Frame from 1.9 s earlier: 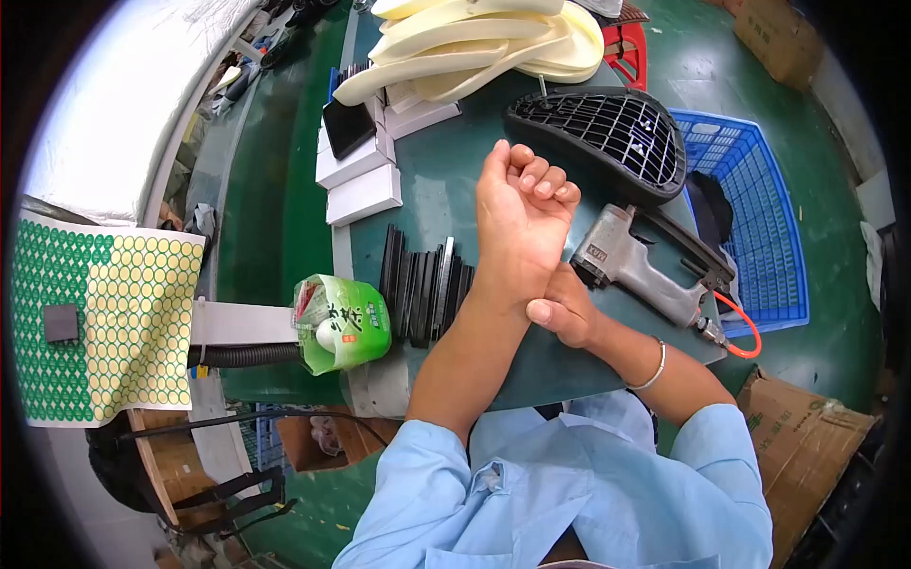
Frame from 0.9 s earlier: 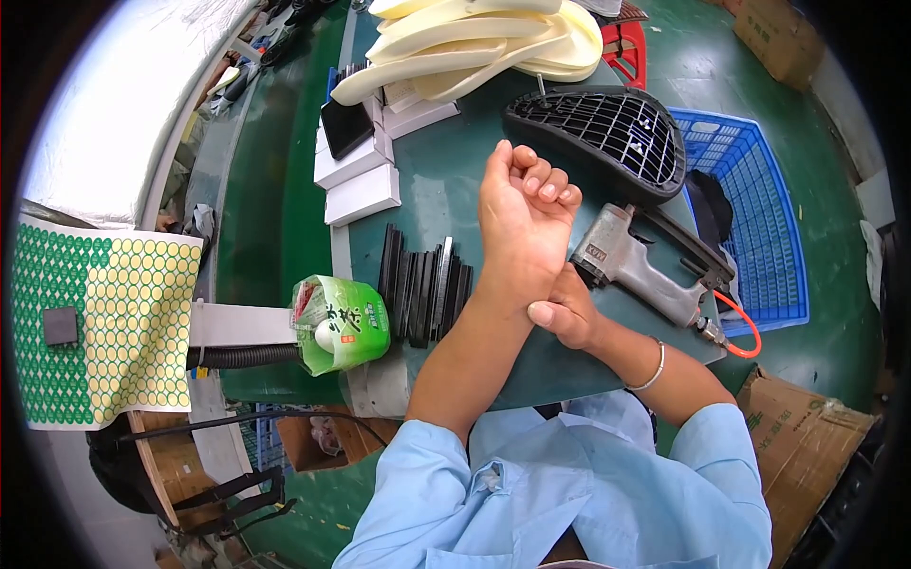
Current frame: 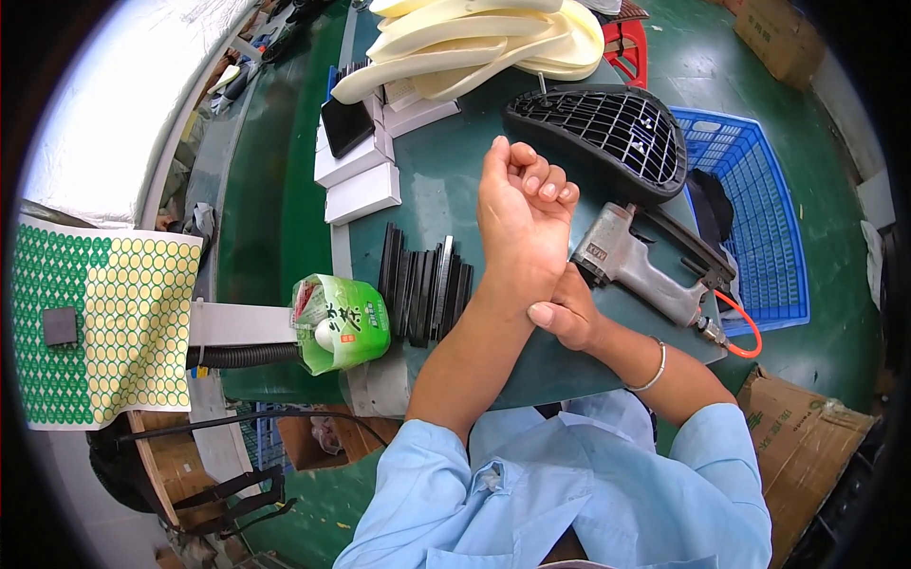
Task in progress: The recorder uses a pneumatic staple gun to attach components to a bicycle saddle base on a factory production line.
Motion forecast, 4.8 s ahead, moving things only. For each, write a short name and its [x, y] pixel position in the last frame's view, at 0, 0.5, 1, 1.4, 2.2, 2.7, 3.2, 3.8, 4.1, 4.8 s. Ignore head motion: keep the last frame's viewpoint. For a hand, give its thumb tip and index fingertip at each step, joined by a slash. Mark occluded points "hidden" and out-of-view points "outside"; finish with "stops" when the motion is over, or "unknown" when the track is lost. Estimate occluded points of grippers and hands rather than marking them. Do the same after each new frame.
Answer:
left hand: [500, 139]/[522, 161] [491, 136]/[517, 161] [506, 141]/[519, 162] [497, 138]/[519, 159] [503, 141]/[519, 162] [495, 138]/[513, 158] [485, 134]/[516, 160] [465, 135]/[498, 164] [469, 128]/[493, 145] [590, 162]/[590, 179]
right hand: [534, 311]/[501, 296] [533, 310]/[502, 296] [531, 309]/[511, 303] [532, 307]/[509, 302] [529, 308]/[517, 305] [526, 304]/[510, 300] [533, 305]/[512, 303] [518, 309]/[505, 310] [500, 297]/[501, 305] [496, 276]/[523, 307]

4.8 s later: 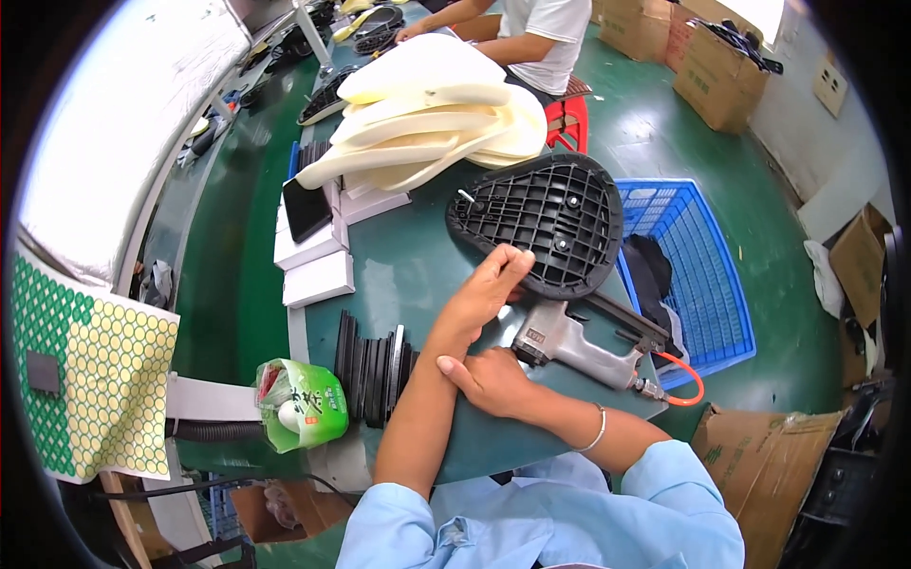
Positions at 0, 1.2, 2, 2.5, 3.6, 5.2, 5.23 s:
black bicycle saddle: [544, 223] [531, 215] [510, 410] [474, 444] [478, 441] [450, 455] [454, 458]
gray pneumatic staple gun: [578, 341] [578, 341] [578, 341] [578, 341] [578, 341] [630, 353] [639, 356]
left hand: [526, 253]/[526, 268] [443, 227]/[428, 199] [392, 478]/[373, 427] [386, 505]/[365, 476] [398, 493]/[375, 466] [405, 452]/[403, 416] [413, 455]/[414, 419]
right hand: [441, 362]/[468, 388] [429, 405]/[441, 405] [469, 436]/[462, 429] [469, 436]/[460, 430] [483, 418]/[466, 412] [621, 405]/[628, 361] [630, 416]/[634, 375]

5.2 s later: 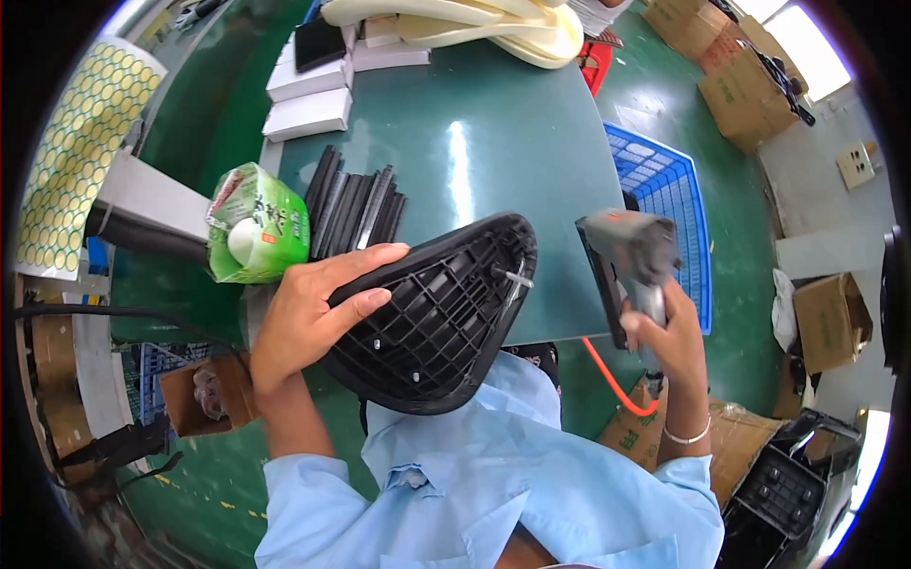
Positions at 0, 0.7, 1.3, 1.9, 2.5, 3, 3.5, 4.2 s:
black bicycle saddle: [426, 317] [489, 298] [485, 294] [482, 295] [481, 295] [476, 301] [473, 303] [479, 282]
gray pneumatic staple gun: [632, 262] [646, 358] [635, 349] [637, 344] [632, 353] [624, 361] [615, 362] [621, 345]
left hand: [387, 293]/[398, 248] [488, 254]/[532, 231] [492, 252]/[536, 229] [492, 246]/[530, 222] [491, 248]/[531, 225] [484, 256]/[520, 229] [483, 259]/[520, 230] [496, 225]/[522, 197]
right hand: [621, 312]/[628, 275] [629, 404]/[633, 371] [629, 398]/[629, 362] [629, 387]/[630, 358] [625, 403]/[622, 359] [618, 416]/[612, 371] [603, 413]/[601, 387] [607, 393]/[609, 350]

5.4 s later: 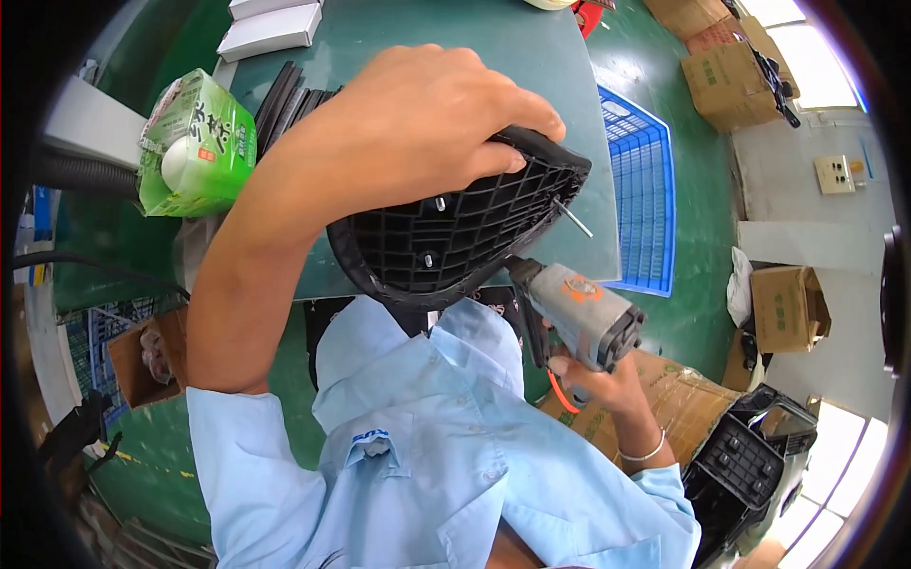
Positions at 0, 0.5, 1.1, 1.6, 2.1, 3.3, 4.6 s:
black bicycle saddle: [455, 220] [452, 228] [437, 177] [453, 196] [450, 194] [437, 200] [474, 172]
gray pneumatic staple gun: [576, 316] [558, 337] [572, 348] [560, 315] [554, 311] [542, 327] [561, 317]
left hand: [507, 155]/[538, 127] [511, 158]/[541, 131] [470, 116]/[484, 78] [522, 117]/[529, 89] [522, 109]/[530, 81] [451, 99]/[449, 65] [448, 148]/[447, 84]
right hand: [556, 366]/[556, 336] [533, 384]/[537, 348] [543, 398]/[553, 366] [536, 366]/[541, 326] [531, 362]/[536, 320] [520, 379]/[527, 359] [535, 363]/[539, 330]

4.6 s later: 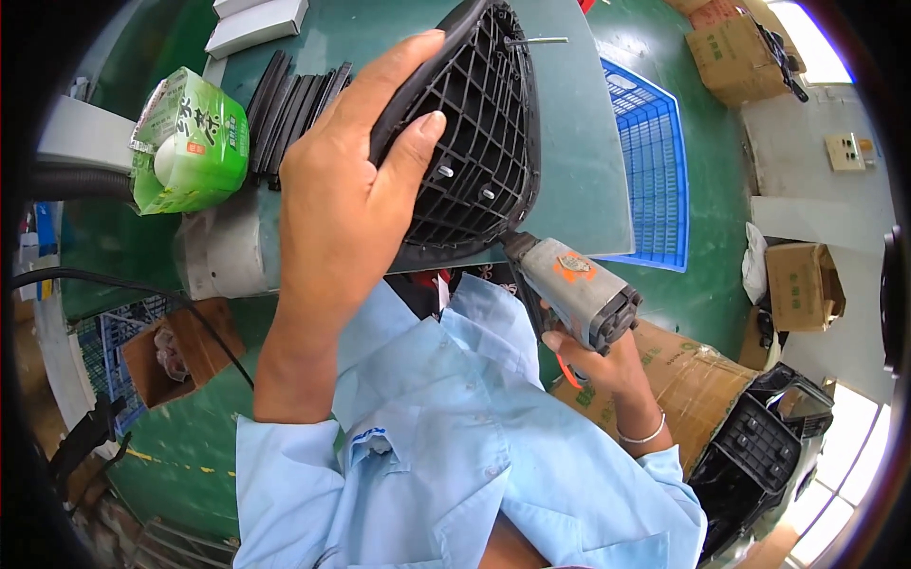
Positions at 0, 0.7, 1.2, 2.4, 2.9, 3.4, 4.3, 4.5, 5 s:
black bicycle saddle: [467, 139] [435, 142] [418, 152] [377, 181] [418, 145] [480, 133] [461, 139] stops
gray pneumatic staple gun: [572, 292] [561, 296] [547, 305] [516, 323] [570, 315] [570, 310] [555, 318] [551, 318] [560, 313]
left hand: [437, 116]/[431, 52] [387, 151]/[362, 89] [360, 200]/[318, 137] [341, 264]/[260, 205] [354, 178]/[363, 140] [430, 156]/[401, 102] [415, 201]/[366, 138] stops
right hand: [547, 341]/[550, 306] [536, 353]/[547, 331] [523, 363]/[534, 346] [501, 388]/[491, 337] [545, 366]/[548, 325] [547, 364]/[547, 334] [533, 375]/[530, 343] [533, 372]/[538, 355] [540, 368]/[544, 334]

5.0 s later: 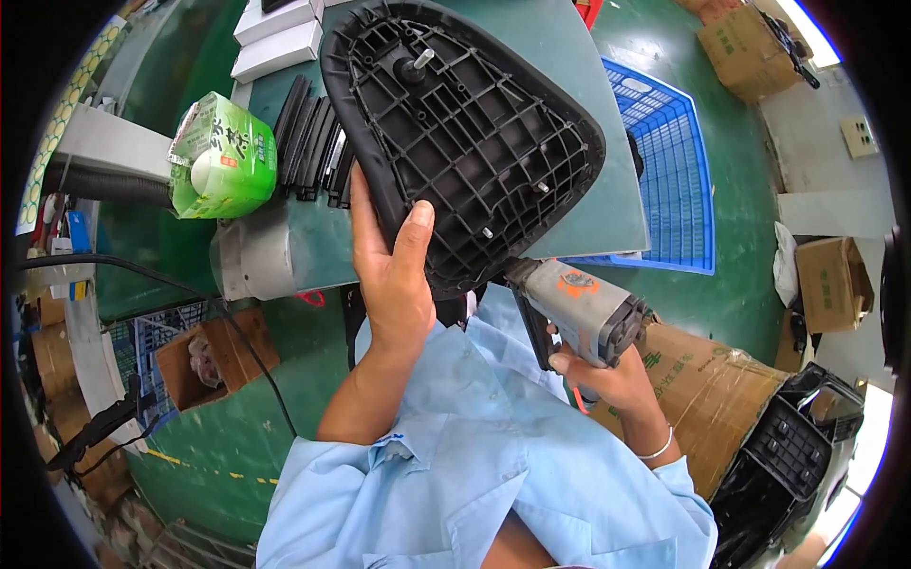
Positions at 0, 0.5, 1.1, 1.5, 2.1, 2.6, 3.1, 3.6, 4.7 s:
black bicycle saddle: [463, 145] [467, 138] [446, 148] [445, 151] [420, 150] [428, 208] [479, 187] [488, 178] [475, 181]
gray pneumatic staple gun: [575, 310] [586, 311] [571, 310] [559, 309] [594, 303] [611, 303] [609, 310] [607, 303] [553, 344]
left hand: [422, 201]/[385, 151] [417, 185]/[401, 155] [400, 201]/[387, 174] [335, 223]/[371, 179] [267, 216]/[295, 165] [336, 269]/[340, 234] [426, 247]/[387, 192] [442, 237]/[408, 179] [444, 223]/[410, 174]
right hand: [556, 364]/[560, 332] [561, 368]/[558, 325] [551, 372]/[542, 321] [544, 370]/[533, 320] [567, 362]/[565, 313] [581, 355]/[584, 305] [579, 359]/[590, 351] [575, 349]/[587, 338] [530, 400]/[534, 360]

